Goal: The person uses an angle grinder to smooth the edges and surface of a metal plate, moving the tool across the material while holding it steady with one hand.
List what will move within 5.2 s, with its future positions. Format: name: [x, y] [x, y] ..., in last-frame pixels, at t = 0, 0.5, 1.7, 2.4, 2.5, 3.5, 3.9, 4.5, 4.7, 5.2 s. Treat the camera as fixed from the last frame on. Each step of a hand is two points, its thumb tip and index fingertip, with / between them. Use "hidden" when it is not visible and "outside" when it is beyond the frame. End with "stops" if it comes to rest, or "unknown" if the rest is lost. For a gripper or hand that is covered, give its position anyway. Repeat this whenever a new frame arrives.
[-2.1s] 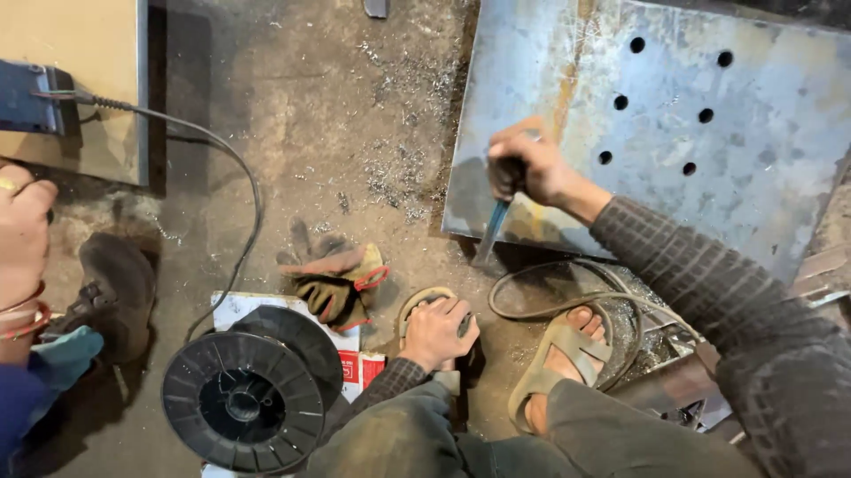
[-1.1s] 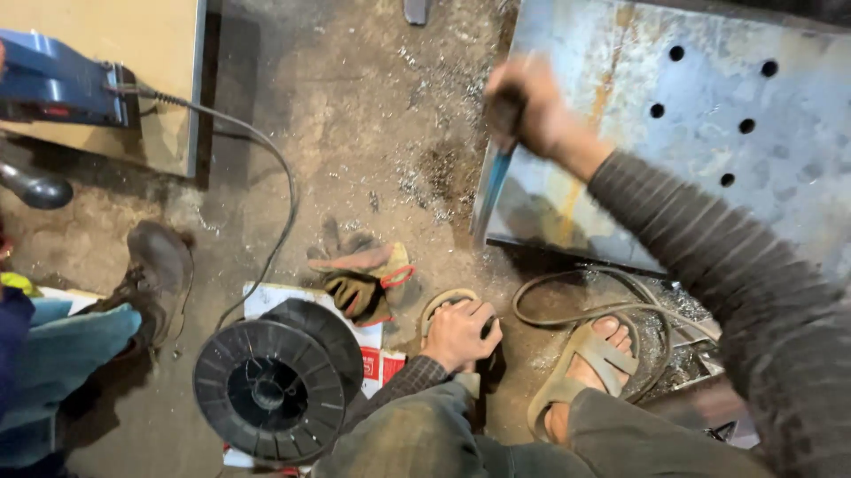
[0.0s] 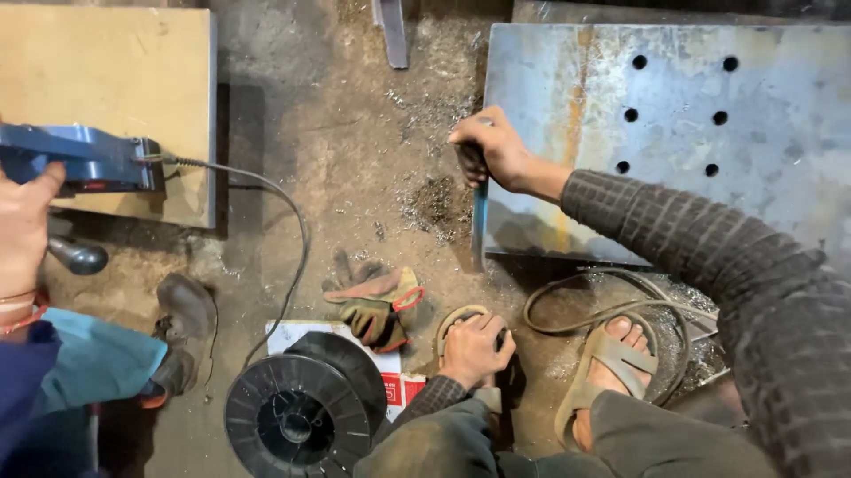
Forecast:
blue steel chisel: [481, 199] [473, 211] [547, 183] [633, 113] [637, 128] [562, 201] [549, 224] [560, 216] [603, 115] [664, 89]
right hand: [459, 117]/[472, 148] [448, 131]/[459, 160] [536, 90]/[535, 123] outside/[683, 45] [652, 23]/[675, 66] [554, 104]/[549, 125] [532, 138]/[540, 153] [543, 133]/[541, 150] [603, 20]/[619, 57] outside/[696, 22]

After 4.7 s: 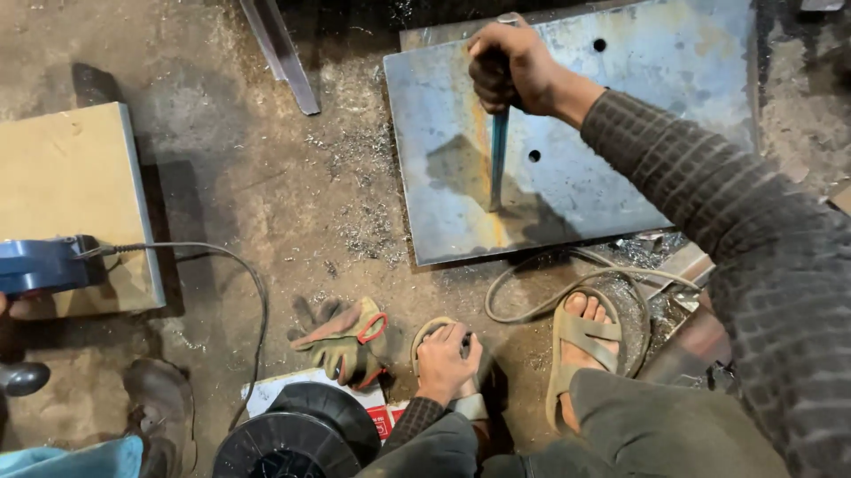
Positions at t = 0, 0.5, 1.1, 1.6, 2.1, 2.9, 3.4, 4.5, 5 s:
blue steel chisel: [500, 130] [540, 100] [534, 120] [524, 136] [527, 135] [575, 122] [601, 99] [630, 86] [644, 79]
right hand: [475, 58]/[497, 83] [523, 19]/[546, 46] [508, 49]/[526, 73] [502, 65]/[511, 89] [511, 67]/[524, 93] [572, 31]/[597, 64] [610, 14]/[640, 51] unknown

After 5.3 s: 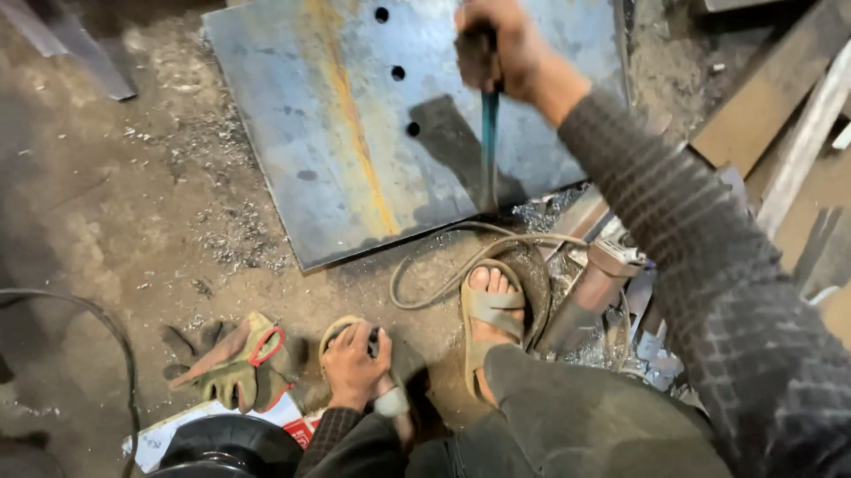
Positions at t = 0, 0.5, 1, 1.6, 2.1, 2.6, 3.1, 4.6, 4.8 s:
blue steel chisel: [489, 113] [498, 98] [480, 87] [490, 62] [480, 85] [476, 108] [475, 138] [488, 141] [491, 76]
right hand: [469, 23]/[501, 55] [475, 12]/[491, 50] outside/[488, 33] outside/[508, 14] outside/[500, 38] [455, 15]/[483, 56] [442, 47]/[457, 83] [443, 63]/[470, 86] outside/[506, 33]

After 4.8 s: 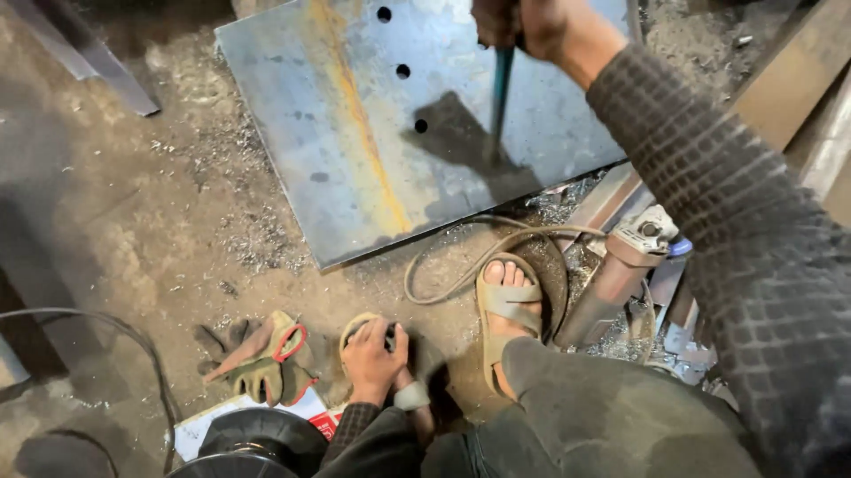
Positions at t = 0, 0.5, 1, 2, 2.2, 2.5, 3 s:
blue steel chisel: [503, 72] [504, 56] [494, 52] [517, 57] [523, 142] [520, 60] [485, 102]
right hand: outside/[518, 25] outside/[525, 5] outside/[517, 13] outside/[528, 37] [481, 59]/[498, 86] outside/[533, 33] outside/[498, 38]

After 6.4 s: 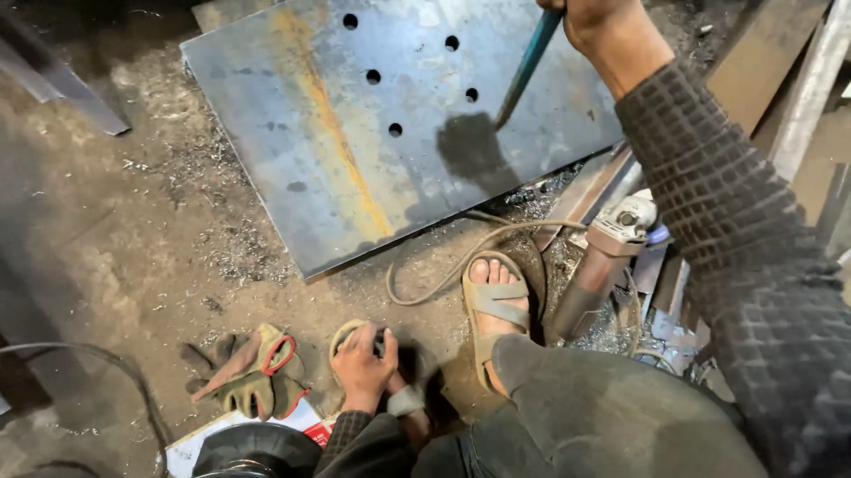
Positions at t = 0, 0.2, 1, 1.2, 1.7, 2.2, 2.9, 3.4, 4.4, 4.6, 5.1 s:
blue steel chisel: hidden [533, 126] [536, 49] [545, 138] [558, 114] [572, 143] [618, 119] [594, 132] [596, 139] [626, 45] [648, 43]
small dark metal tool: [379, 343] [381, 340] [377, 344] [381, 345] [377, 353] [378, 356] [387, 346] [383, 349] [376, 351] [381, 347] [469, 324]
left hand: [387, 331]/[380, 330] [390, 332]/[383, 333] [386, 332]/[380, 332] [389, 334]/[382, 336] [387, 340]/[379, 339] [386, 341]/[381, 339] [396, 333]/[388, 331] [390, 336]/[383, 334] [389, 341]/[382, 335] [397, 337]/[395, 329] [489, 331]/[496, 323]

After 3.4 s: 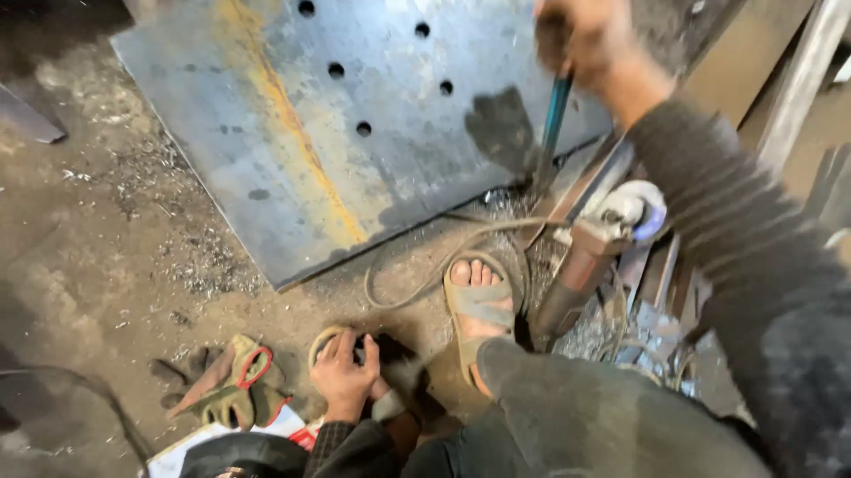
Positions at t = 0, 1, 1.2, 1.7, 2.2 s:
blue steel chisel: [558, 101] [560, 109] outside outside [604, 50]
small dark metal tool: [359, 351] [352, 353] [355, 350] [440, 323] [431, 297]
left hand: [365, 336]/[357, 334] [365, 341]/[357, 335] [371, 338]/[369, 329] [462, 329]/[469, 318] [444, 299]/[439, 278]
right hand: [537, 26]/[549, 41] outside/[564, 36] outside/[557, 9] outside outside

